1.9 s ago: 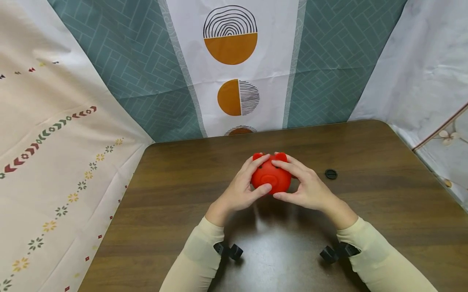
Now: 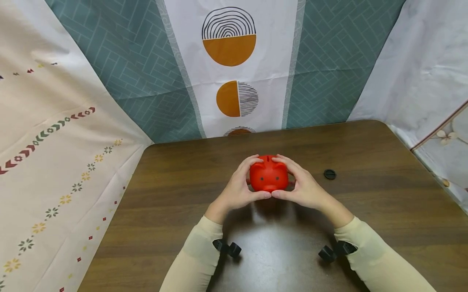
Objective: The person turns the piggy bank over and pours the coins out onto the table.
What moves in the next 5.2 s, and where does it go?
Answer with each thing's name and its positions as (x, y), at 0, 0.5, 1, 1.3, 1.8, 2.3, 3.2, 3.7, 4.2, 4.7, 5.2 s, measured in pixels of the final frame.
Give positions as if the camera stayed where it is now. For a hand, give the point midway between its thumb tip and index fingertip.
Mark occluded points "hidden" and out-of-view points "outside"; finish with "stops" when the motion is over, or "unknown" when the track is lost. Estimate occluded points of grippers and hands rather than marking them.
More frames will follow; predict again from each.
red piggy bank: (268, 174) (269, 169) (267, 162) (266, 167) (266, 168) (267, 169) (267, 167) (269, 171) (269, 163) (269, 169) (268, 170)
left hand: (265, 178) (265, 176) (265, 174) (263, 173) (260, 166) stops
right hand: (271, 176) (271, 175) (273, 171) (269, 172) (271, 167) (272, 169) (273, 167) (275, 169) stops

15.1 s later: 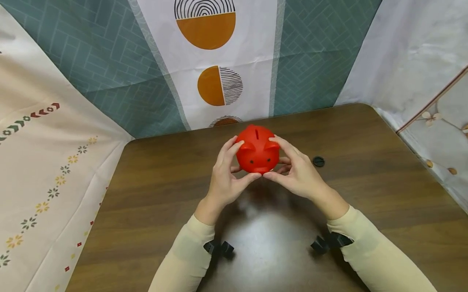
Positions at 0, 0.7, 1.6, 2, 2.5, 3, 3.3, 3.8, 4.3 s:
red piggy bank: (257, 150) (257, 154) (256, 164) (256, 158) (254, 152) (243, 156) (231, 162) (219, 156) (224, 145)
left hand: (250, 159) (251, 159) (250, 164) (250, 161) (247, 160) (236, 164) (222, 168) (209, 159) (214, 146)
right hand: (265, 157) (263, 159) (261, 165) (261, 162) (264, 159) (253, 162) (238, 167) (223, 159) (226, 147)

